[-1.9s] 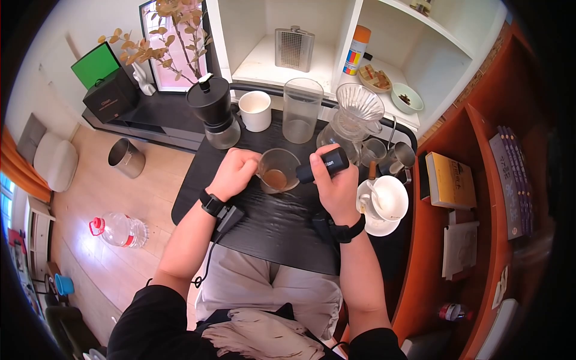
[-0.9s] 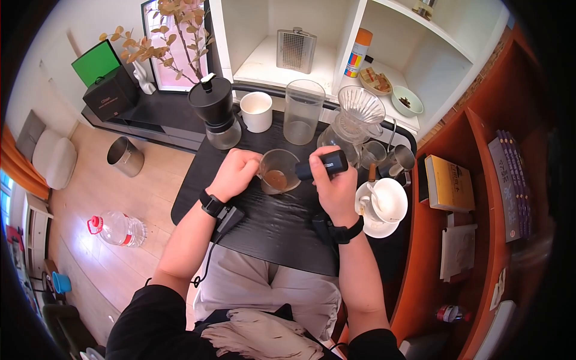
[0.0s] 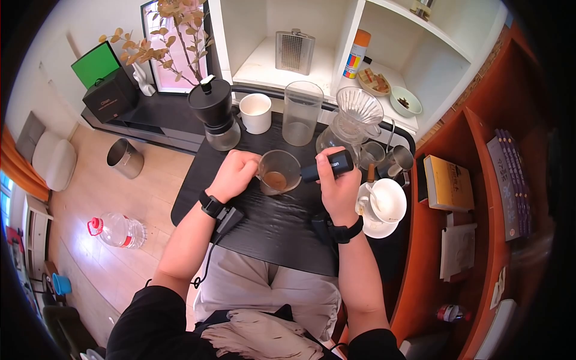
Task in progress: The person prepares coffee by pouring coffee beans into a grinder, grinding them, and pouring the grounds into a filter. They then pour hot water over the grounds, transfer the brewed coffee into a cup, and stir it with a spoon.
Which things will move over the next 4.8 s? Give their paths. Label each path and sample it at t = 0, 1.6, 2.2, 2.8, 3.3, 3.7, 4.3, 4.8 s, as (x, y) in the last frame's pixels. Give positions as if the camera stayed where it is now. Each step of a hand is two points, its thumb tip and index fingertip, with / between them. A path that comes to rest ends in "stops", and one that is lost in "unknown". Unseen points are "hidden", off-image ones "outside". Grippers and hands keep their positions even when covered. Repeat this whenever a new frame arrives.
right hand: (315, 156)/(318, 159) (309, 160)/(314, 160) (310, 159)/(314, 163) (309, 159)/(313, 163) (309, 159)/(313, 162) (308, 159)/(311, 162) (303, 161)/(307, 162) (303, 161)/(307, 163)

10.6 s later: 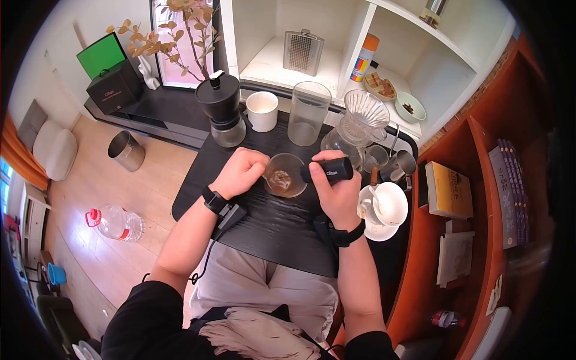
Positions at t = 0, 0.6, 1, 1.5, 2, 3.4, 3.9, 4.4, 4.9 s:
right hand: (309, 163)/(316, 163) (309, 163)/(315, 163) (310, 161)/(316, 162) (320, 159)/(323, 162) (317, 162)/(321, 162) (312, 161)/(319, 162) (317, 162)/(322, 161) (312, 162)/(316, 164) (311, 161)/(316, 166)

